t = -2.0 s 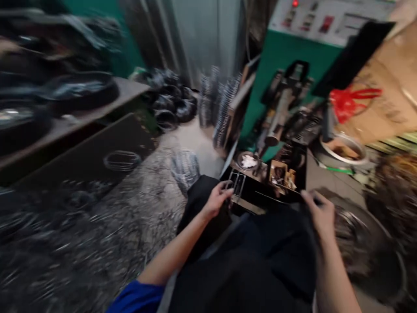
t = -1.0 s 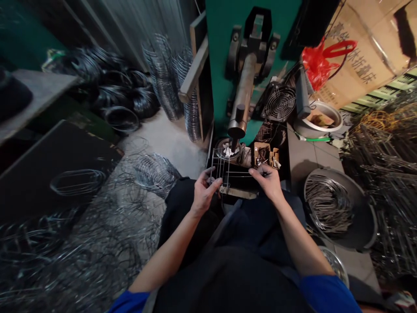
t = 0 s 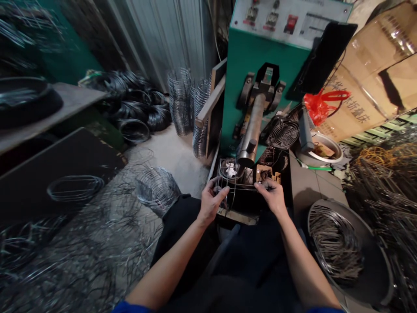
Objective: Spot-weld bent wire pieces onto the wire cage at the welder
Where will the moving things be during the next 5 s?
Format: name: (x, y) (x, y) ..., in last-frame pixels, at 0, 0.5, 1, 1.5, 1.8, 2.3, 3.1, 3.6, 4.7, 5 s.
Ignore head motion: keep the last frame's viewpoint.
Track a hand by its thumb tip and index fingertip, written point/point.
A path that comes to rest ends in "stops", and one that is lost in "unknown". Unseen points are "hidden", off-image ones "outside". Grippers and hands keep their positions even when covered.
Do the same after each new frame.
wire cage frame: (228, 185) (231, 175) (233, 173) (236, 178) (234, 186) (236, 185) (222, 203) (225, 195) (235, 185) (237, 184)
bent wire piece: hidden hidden hidden hidden hidden hidden (255, 204) (250, 200) (251, 192) (252, 190)
left hand: (229, 188)/(222, 177) (230, 184)/(224, 174) (231, 181)/(225, 172) (232, 180)/(226, 174) (239, 183)/(231, 175) (242, 187)/(231, 184) (221, 213)/(214, 199) (222, 205)/(216, 195) (227, 191)/(221, 183) (229, 189)/(222, 181)
right hand: (256, 184)/(267, 194) (257, 179)/(269, 189) (258, 177)/(269, 186) (258, 176)/(266, 185) (305, 202)/(306, 202) (315, 232)/(315, 232) (279, 201)/(285, 213) (268, 194)/(274, 204) (270, 185)/(272, 193) (270, 183)/(273, 192)

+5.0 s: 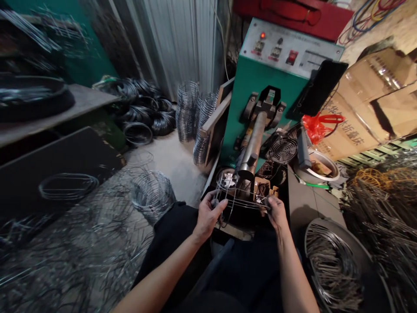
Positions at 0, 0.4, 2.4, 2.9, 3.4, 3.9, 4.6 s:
wire cage frame: (235, 196) (236, 194) (237, 193) (238, 194) (237, 192) (237, 188) (238, 191)
left hand: (227, 200)/(221, 191) (228, 200)/(221, 192) (227, 204)/(220, 188) (228, 204)/(220, 189) (226, 200)/(219, 186) (228, 192)/(221, 179) (229, 192)/(223, 183)

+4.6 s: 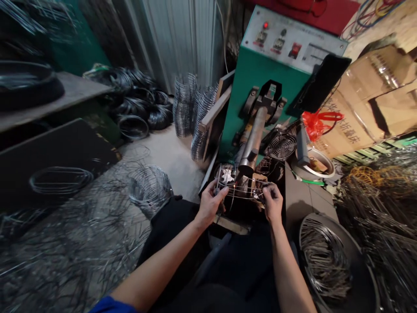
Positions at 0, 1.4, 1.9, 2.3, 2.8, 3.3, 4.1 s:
wire cage frame: (237, 186) (226, 259) (227, 248) (228, 251) (228, 247) (229, 247) (226, 243)
left hand: (228, 187)/(222, 178) (224, 202)/(226, 200) (221, 189)/(222, 191) (221, 187)/(224, 188) (221, 185)/(224, 186) (220, 185)/(223, 188) (221, 187)/(222, 180)
right hand: (265, 190)/(268, 194) (243, 207)/(241, 199) (244, 194)/(240, 190) (245, 191)/(241, 188) (245, 190)/(241, 184) (244, 189)/(239, 185) (253, 201)/(251, 209)

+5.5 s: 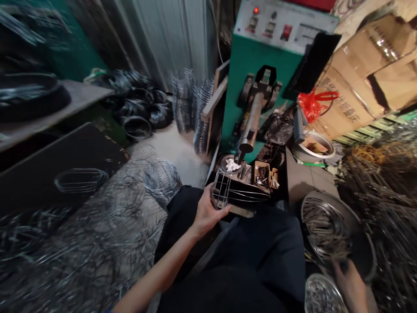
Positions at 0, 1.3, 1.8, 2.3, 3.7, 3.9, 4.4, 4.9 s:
wire cage frame: (233, 191) (225, 173) (223, 172) (224, 167) (231, 228) (229, 224) (230, 207) (226, 180)
left hand: (229, 206)/(216, 186) (220, 188)/(204, 173) (219, 183)/(203, 168) (218, 175)/(207, 161) (216, 232)/(217, 236) (218, 227)/(217, 215) (217, 208)/(214, 199) (212, 179)/(210, 175)

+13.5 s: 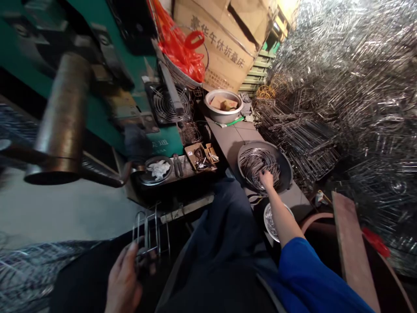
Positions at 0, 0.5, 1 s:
wire cage frame: (150, 239) (116, 242) (89, 242)
bent wire piece: hidden (249, 162) (166, 196)
left hand: (145, 240)/(145, 239) (104, 249)/(106, 235) (85, 254)/(88, 235)
right hand: (260, 171)/(261, 173) (252, 151)/(252, 153) (180, 179)/(190, 185)

